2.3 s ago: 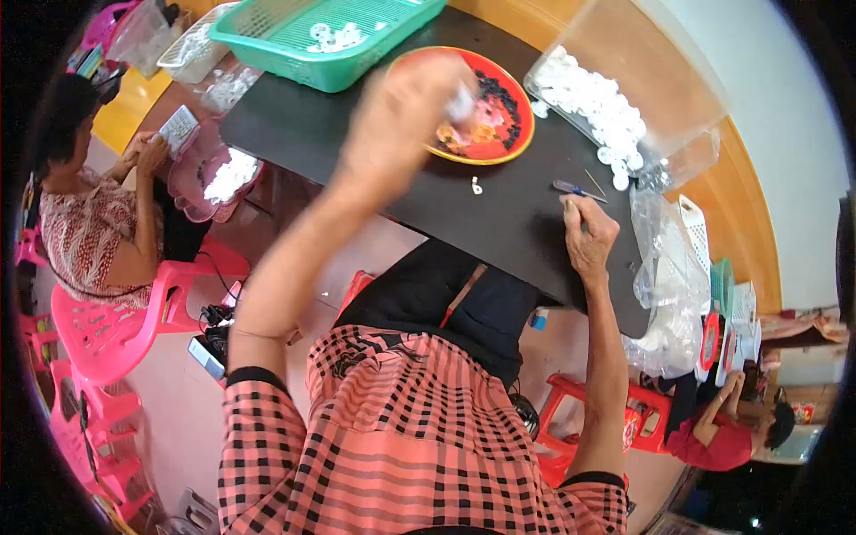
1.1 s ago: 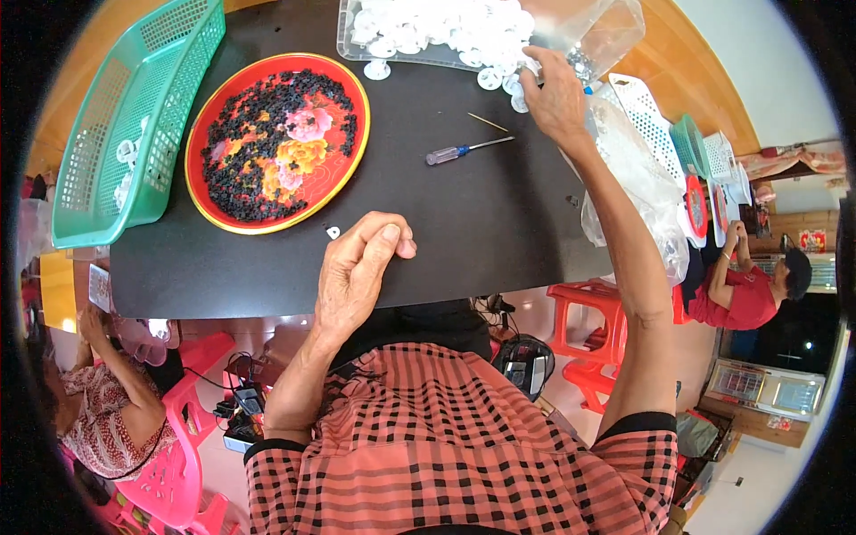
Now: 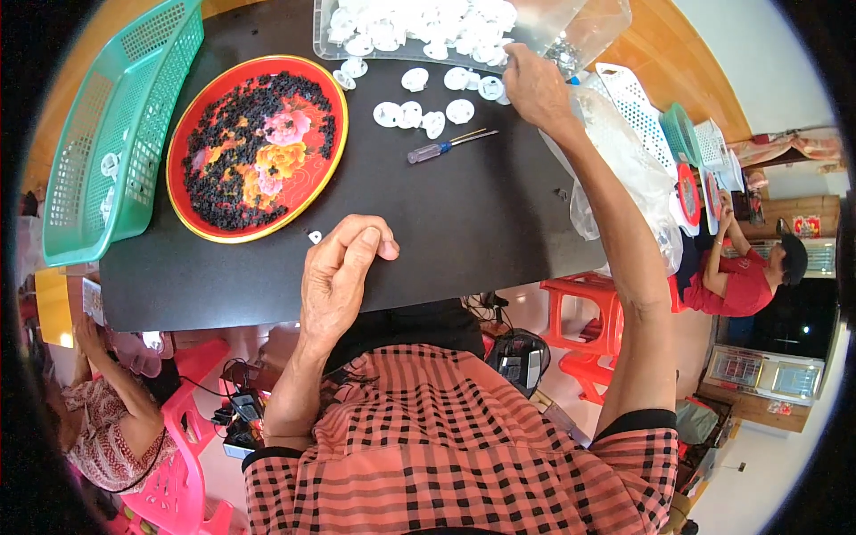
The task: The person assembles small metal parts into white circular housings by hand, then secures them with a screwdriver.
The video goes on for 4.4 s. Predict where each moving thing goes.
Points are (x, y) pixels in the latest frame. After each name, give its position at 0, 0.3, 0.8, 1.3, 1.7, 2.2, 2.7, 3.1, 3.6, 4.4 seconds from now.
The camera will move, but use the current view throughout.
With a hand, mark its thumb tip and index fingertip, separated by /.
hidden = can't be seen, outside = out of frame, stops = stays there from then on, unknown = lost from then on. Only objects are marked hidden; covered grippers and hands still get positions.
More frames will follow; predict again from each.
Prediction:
white circular housing: hidden hidden (397, 112) (379, 193) (390, 210) (389, 209) (393, 201) (393, 204) (383, 196) (389, 208)
left hand: (371, 230)/(388, 242) (372, 231)/(390, 240) (373, 231)/(390, 240) (353, 206)/(371, 181) (359, 205)/(394, 192) (351, 201)/(389, 193) (361, 199)/(385, 189) (360, 200)/(386, 192) (354, 197)/(378, 184) (366, 208)/(370, 177)
right hand: (513, 67)/(509, 52) (477, 73)/(472, 65) (390, 113)/(386, 102) (385, 182)/(380, 166) (408, 179)/(400, 174) (401, 198)/(395, 184) (401, 191)/(395, 173) (403, 190)/(395, 175) (389, 223)/(386, 174) (394, 230)/(382, 190)

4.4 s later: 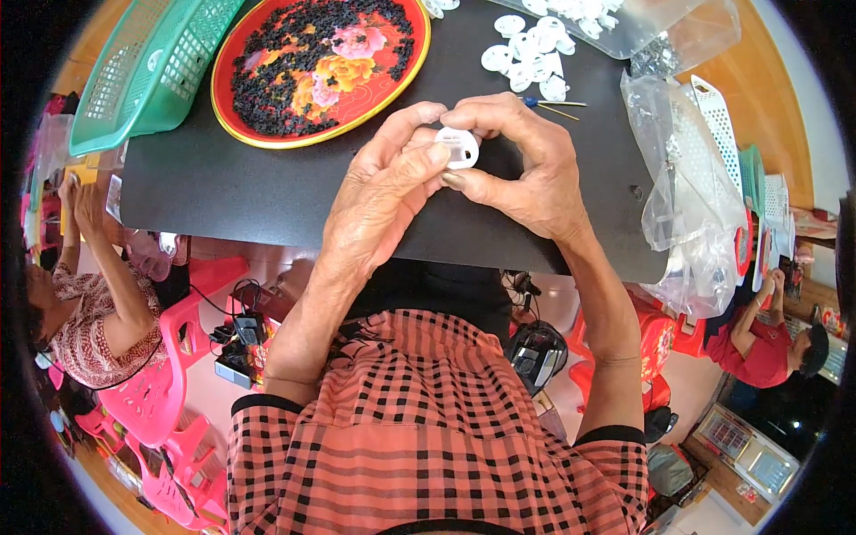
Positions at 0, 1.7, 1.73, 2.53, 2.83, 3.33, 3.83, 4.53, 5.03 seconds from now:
white circular housing: (457, 148) (477, 187) (479, 188) (471, 190) (470, 184) (468, 182) (467, 189) (471, 178) (468, 178)
clear plastic bag: (675, 163) (675, 163) (675, 163) (675, 163) (675, 163) (675, 163) (648, 156) (637, 132) (621, 90)
left hand: (431, 140)/(443, 110) (452, 177)/(483, 171) (454, 176)/(485, 171) (450, 177)/(476, 170) (445, 173)/(471, 162) (444, 169)/(471, 163) (447, 177)/(472, 172) (449, 168)/(474, 161) (450, 167)/(474, 162)
right hand: (456, 174)/(455, 124) (441, 36)/(433, 28) (468, 28)/(459, 19) (518, 136)/(513, 118) (614, 227)/(619, 215) (710, 212)/(721, 204) (691, 113)/(697, 120) (708, 117)/(702, 122) (731, 87)/(723, 82)

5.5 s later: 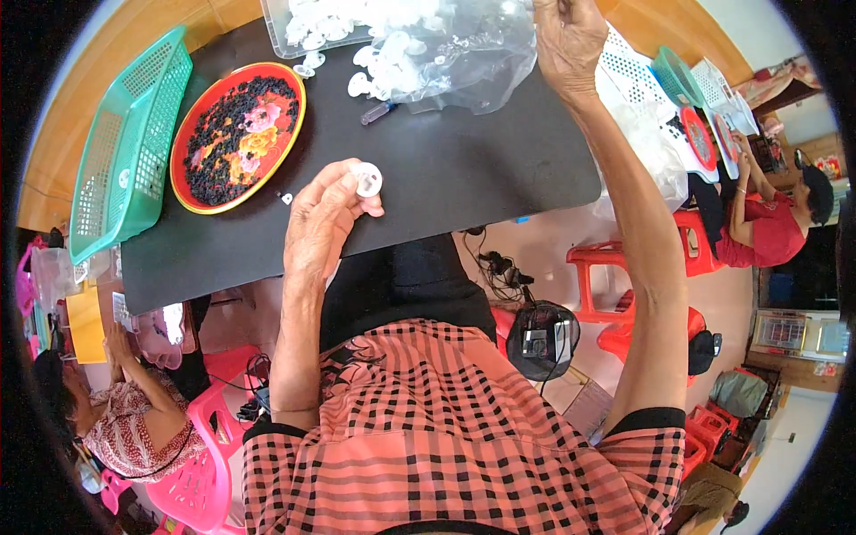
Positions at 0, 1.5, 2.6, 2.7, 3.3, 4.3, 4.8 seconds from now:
white circular housing: (365, 179) (378, 179) (376, 182) (376, 181) (372, 181) (339, 175) (338, 183)
clear plastic bag: (461, 56) (373, 32) outside outside (580, 63) (523, 66) (523, 66)
left hand: (346, 179)/(366, 167) (365, 175)/(381, 170) (363, 179)/(379, 173) (364, 179)/(380, 172) (355, 182)/(373, 171) (304, 175)/(340, 161) (308, 184)/(338, 169)
right hand: outside outside outside outside (638, 69)/(635, 74) (434, 169)/(423, 158) (399, 202)/(394, 192)

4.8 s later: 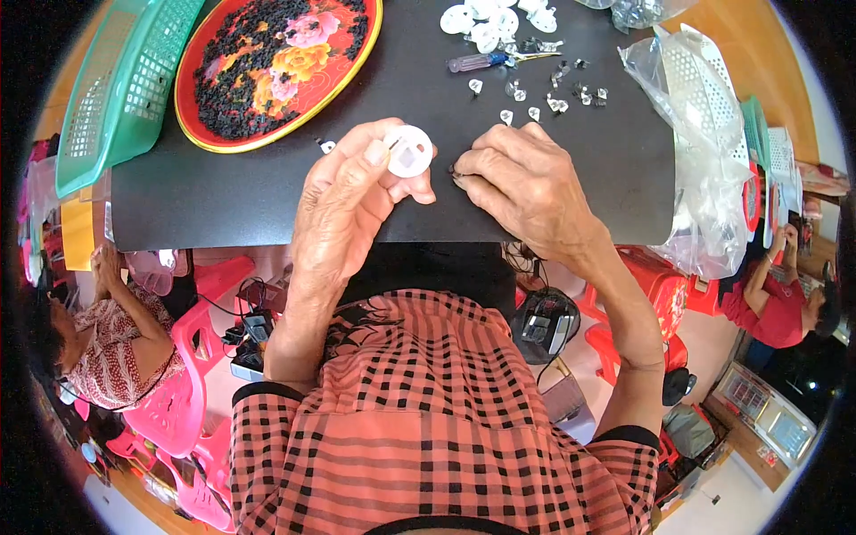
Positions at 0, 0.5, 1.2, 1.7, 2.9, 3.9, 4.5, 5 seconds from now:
white circular housing: (408, 151) (432, 158) (433, 168) (428, 154) (424, 137) (432, 143) (422, 140) (423, 141)
small metal clip: (455, 173) (441, 148) (450, 151) (434, 156) (423, 141) (429, 140) (419, 146) (421, 147)
left hand: (367, 145)/(410, 128) (389, 144)/(436, 133) (389, 155)/(440, 136) (390, 145)/(439, 129) (391, 136)/(425, 116) (396, 133)/(432, 120) (383, 120)/(424, 111) (390, 127)/(433, 117)
right hand: (472, 185)/(470, 173) (452, 154)/(451, 139) (468, 157)/(454, 148) (448, 169)/(446, 151) (432, 154)/(433, 142) (442, 138)/(446, 128) (443, 144)/(427, 131) (441, 152)/(434, 134)

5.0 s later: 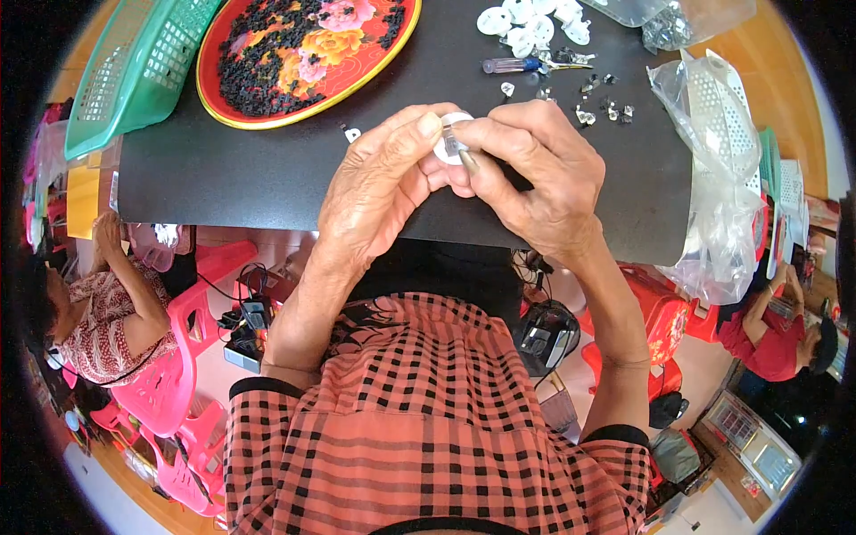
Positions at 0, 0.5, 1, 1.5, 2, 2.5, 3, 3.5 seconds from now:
blue-handled screwdriver: (530, 64) (530, 64) (530, 64) (530, 64) (530, 64) (541, 58) (621, 81) (637, 137)
right hand: (469, 151)/(467, 131) (471, 158)/(469, 134) (478, 156)/(474, 134) (562, 97)/(558, 76) (560, 68)/(559, 61) (563, 60)/(565, 54) (587, 48)/(591, 45) (598, 67)/(526, 108)

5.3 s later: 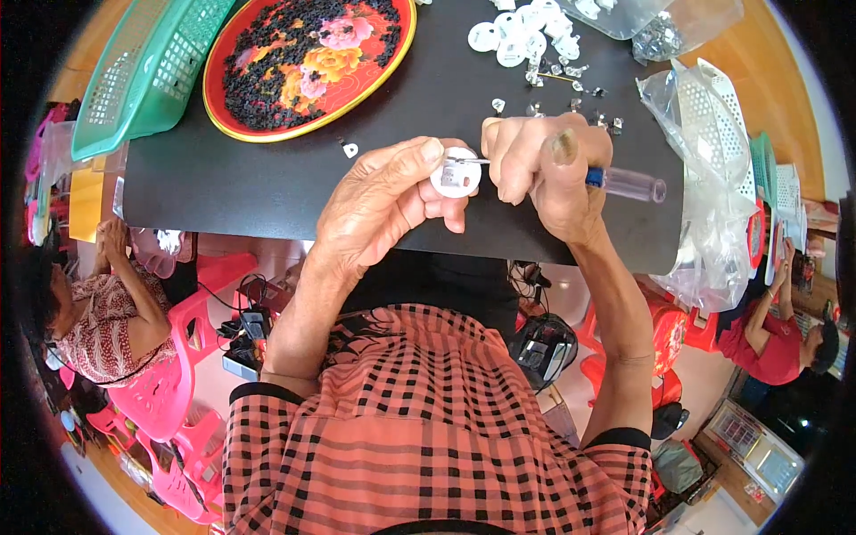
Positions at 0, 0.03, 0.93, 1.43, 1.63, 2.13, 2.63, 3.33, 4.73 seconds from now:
blue-handled screwdriver: (593, 177) (590, 180) (537, 264) (554, 232) (537, 250) (533, 261) (526, 283) (563, 240) (553, 240)
small metal clip: (451, 177) (450, 175) (454, 173) (452, 167) (454, 167) (456, 173) (466, 184) (463, 172) hidden
left hand: (421, 140)/(467, 155) (421, 140)/(467, 155) (431, 136)/(473, 153) (424, 135)/(468, 150) (426, 134)/(467, 147) (430, 138)/(471, 151) (452, 154)/(482, 166) (437, 145)/(480, 159) (462, 166)/(482, 166)
right hand: (558, 138)/(516, 190) (559, 142)/(516, 193) (448, 259)/(487, 225) (527, 206)/(491, 210) (495, 247)/(482, 214) (446, 260)/(482, 224) (448, 267)/(488, 239) (544, 198)/(502, 222) (497, 205)/(498, 216)

